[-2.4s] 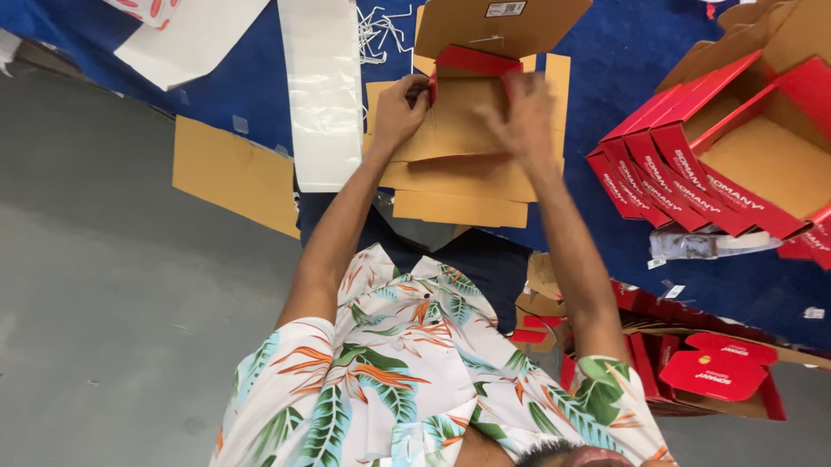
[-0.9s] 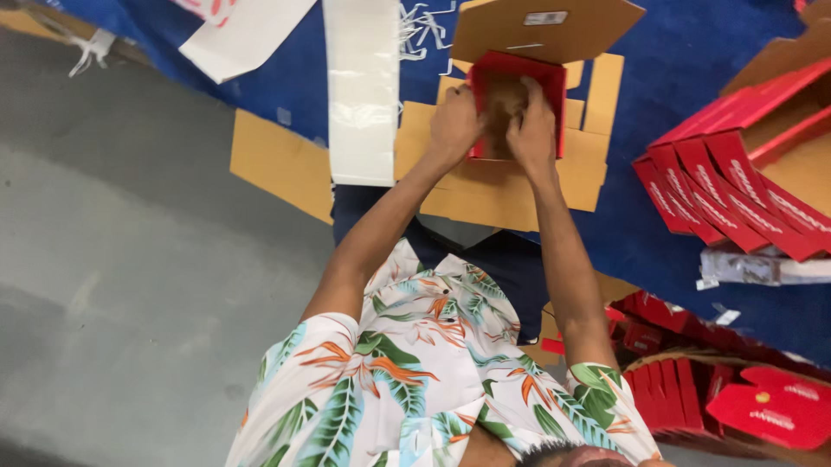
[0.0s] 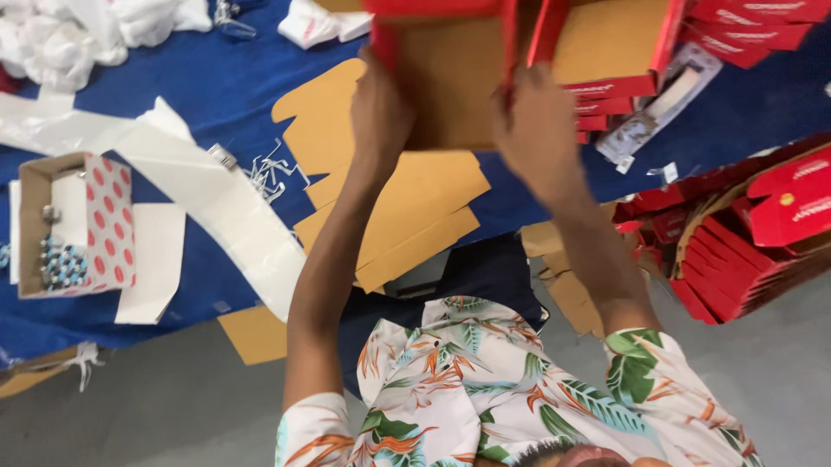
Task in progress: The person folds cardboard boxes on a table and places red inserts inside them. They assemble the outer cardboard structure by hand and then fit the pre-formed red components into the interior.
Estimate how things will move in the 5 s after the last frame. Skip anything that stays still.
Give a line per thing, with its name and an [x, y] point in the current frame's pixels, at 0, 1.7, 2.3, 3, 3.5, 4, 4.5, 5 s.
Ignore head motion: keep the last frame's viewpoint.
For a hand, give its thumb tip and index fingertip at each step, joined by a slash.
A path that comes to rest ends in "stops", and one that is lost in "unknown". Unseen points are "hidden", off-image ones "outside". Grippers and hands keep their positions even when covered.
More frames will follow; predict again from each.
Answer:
long white label backing strip: [208, 195] [208, 195] [208, 195] [246, 266] [219, 267] [223, 188] stops
small L-shaped hex key: hidden hidden hidden hidden hidden [357, 130] [353, 108] [346, 124]
left hand: [398, 85]/[376, 58] [437, 122]/[422, 102] [365, 249]/[321, 228] [299, 308]/[288, 308] [231, 325]/[192, 339] [250, 292]/[230, 289] [346, 116]/[339, 101] [336, 127]/[332, 127]
right hand: [502, 92]/[516, 86] [764, 84]/[765, 90] [429, 263]/[415, 211] [374, 262]/[370, 245] [290, 224]/[294, 221] [363, 125]/[364, 123] [467, 162]/[470, 154] [671, 130]/[657, 139]

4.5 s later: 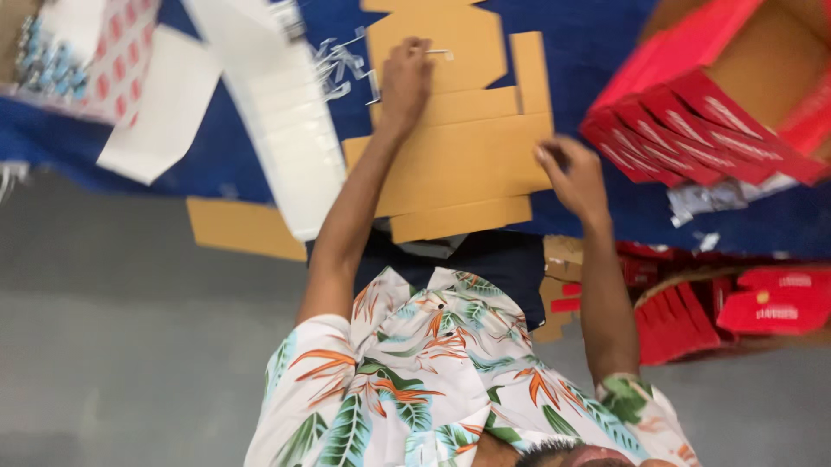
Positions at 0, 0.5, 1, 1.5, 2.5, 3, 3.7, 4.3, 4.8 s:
small L-shaped hex key: [439, 52] [419, 66] [413, 66] [415, 66] [411, 65] [413, 62] hidden hidden [441, 13]
small piece of clear tape: hidden hidden hidden hidden hidden hidden [572, 163] [489, 56] [452, 27]
left hand: [429, 59]/[426, 39] [411, 66]/[406, 65] [407, 64]/[401, 65] [407, 67]/[401, 68] [403, 65]/[396, 66] [403, 70]/[398, 66] [441, 70]/[437, 57] [492, 35]/[486, 37] [450, 8]/outside
right hand: [540, 153]/[545, 145] [739, 185]/[720, 188] [729, 161]/[720, 157] [685, 177]/[669, 175] [669, 170]/[661, 168] [647, 195]/[629, 197] [576, 175]/[565, 174] [489, 55]/[482, 60] [449, 12]/[468, 10]

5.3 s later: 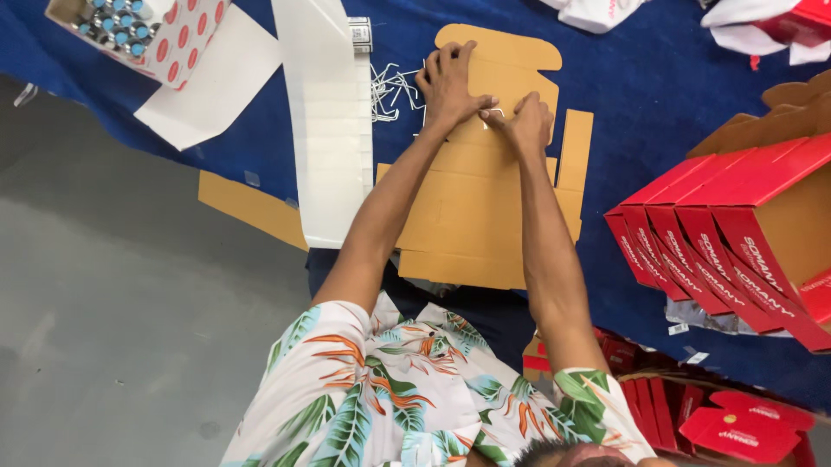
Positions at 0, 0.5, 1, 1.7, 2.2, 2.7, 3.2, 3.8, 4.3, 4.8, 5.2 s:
long white label backing strip: [327, 117] [327, 117] [318, 136] [324, 110] [323, 85] [321, 80] [324, 85] [343, 108] stops
small piece of clear tape: [490, 117] [486, 97] [486, 97] [486, 97] [486, 97] [486, 97] [486, 97] [486, 97] [486, 97] [486, 97] hidden
small white barcode sticker: hidden hidden hidden hidden [314, 150] [290, 162] [269, 215] [477, 64] [467, 44] [480, 162] [480, 162]
left hand: [495, 105]/[473, 46] [375, 126]/[351, 104] [317, 232]/[285, 222] [295, 160]/[303, 152] [281, 111]/[298, 116] [287, 108]/[301, 126] [283, 119]/[292, 129] [256, 219]/[251, 215] [455, 161]/[445, 125] [440, 154]/[432, 126] [432, 140]/[447, 128]
right hand: [487, 121]/[524, 112] [464, 140]/[487, 122] [344, 249]/[349, 203] [330, 147]/[356, 108] [332, 138]/[357, 105] [305, 159]/[297, 150] [320, 185]/[323, 181] [494, 68]/[515, 32] [507, 42]/[508, 29] [509, 140]/[517, 121] [461, 277]/[468, 232]

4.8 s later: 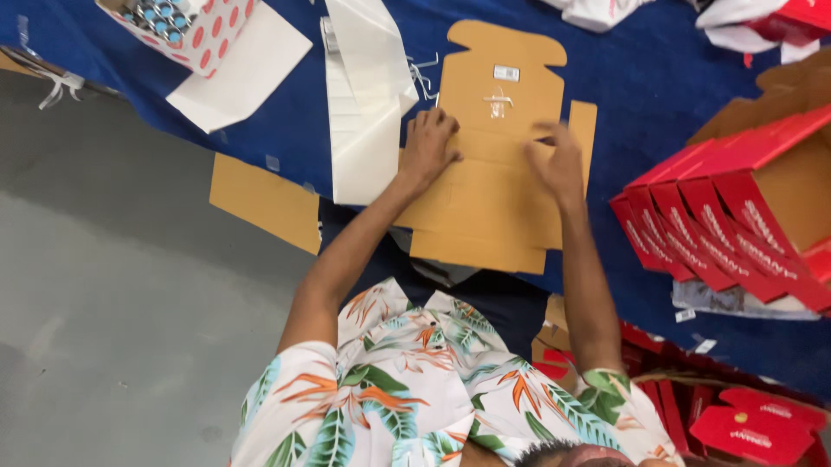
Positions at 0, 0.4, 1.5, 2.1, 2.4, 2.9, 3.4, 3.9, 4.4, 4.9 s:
red and brown folding cardboard box: [493, 162] [498, 166] [489, 193] [487, 191] [490, 186] [505, 171] [489, 164] stops
left hand: [461, 158]/[455, 130] [455, 143]/[471, 132] [449, 240]/[468, 168] [455, 239]/[469, 165] [456, 238]/[470, 164] [467, 221]/[465, 145] [474, 225]/[463, 131] [476, 226]/[468, 133] stops
right hand: [528, 146]/[537, 128] [478, 277]/[488, 232] [542, 226]/[538, 219] [564, 204]/[568, 196] [578, 187]/[603, 174] [578, 155]/[583, 154] [507, 176]/[530, 145] [513, 180]/[548, 126] [517, 181]/[555, 126] [520, 162]/[553, 124]

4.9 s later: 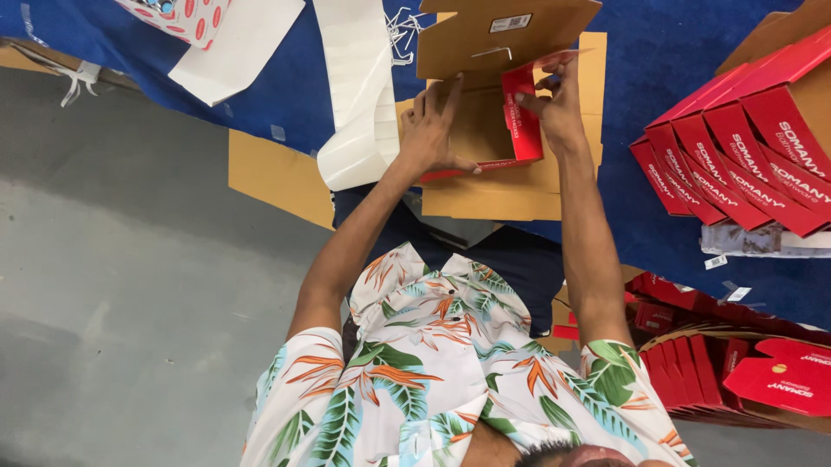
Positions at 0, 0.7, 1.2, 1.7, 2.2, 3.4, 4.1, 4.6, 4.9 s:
red and brown folding cardboard box: [486, 112] [478, 104] [476, 105] [476, 104] [476, 102] [476, 104] [497, 99] outside outside
left hand: [475, 177]/[456, 76] [491, 161]/[454, 82] [482, 139]/[451, 81] [425, 94]/[427, 79] [424, 99]/[431, 84] [459, 108]/[431, 95] [448, 64]/[449, 60] outside outside
right hand: [514, 101]/[545, 53] [509, 96]/[539, 72] [523, 98]/[533, 77] [529, 113]/[536, 79] [432, 154]/[447, 153] [459, 112]/[457, 84] [523, 128]/[534, 124] outside outside

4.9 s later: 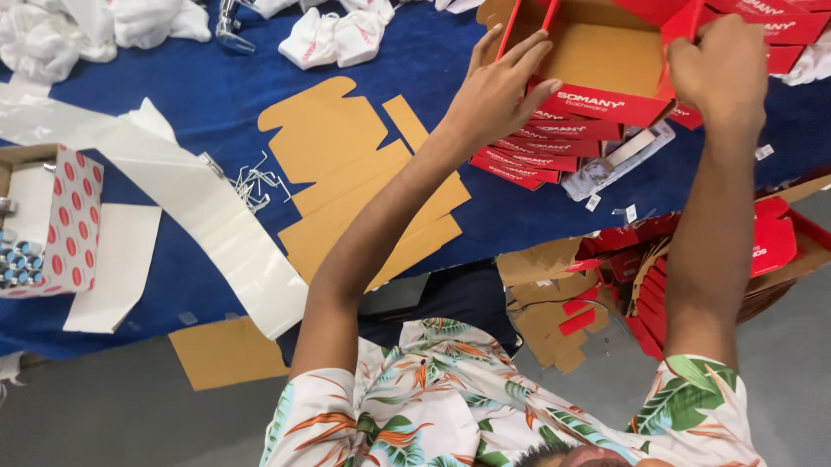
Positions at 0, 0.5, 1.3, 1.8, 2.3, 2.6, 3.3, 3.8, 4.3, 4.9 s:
red and brown folding cardboard box: [600, 58] [607, 37] [524, 58] hidden hidden hidden hidden hidden hidden hidden
long white label backing strip: [195, 201] [195, 201] [195, 201] [203, 258] [192, 234] [184, 221] [179, 234] [176, 230] [173, 229] [179, 210]
small white barcode sticker: hidden hidden hidden hidden hidden hidden [197, 263] [197, 259] [254, 178] [297, 104]
left hand: [553, 81]/[541, 39] [544, 80]/[533, 58] [291, 256]/[243, 248] [243, 324]/[240, 321] [164, 288]/[171, 276] [154, 260]/[175, 258] [170, 261]/[190, 254] [175, 259]/[190, 252] [182, 295]/[178, 289] [199, 319]/[190, 312]

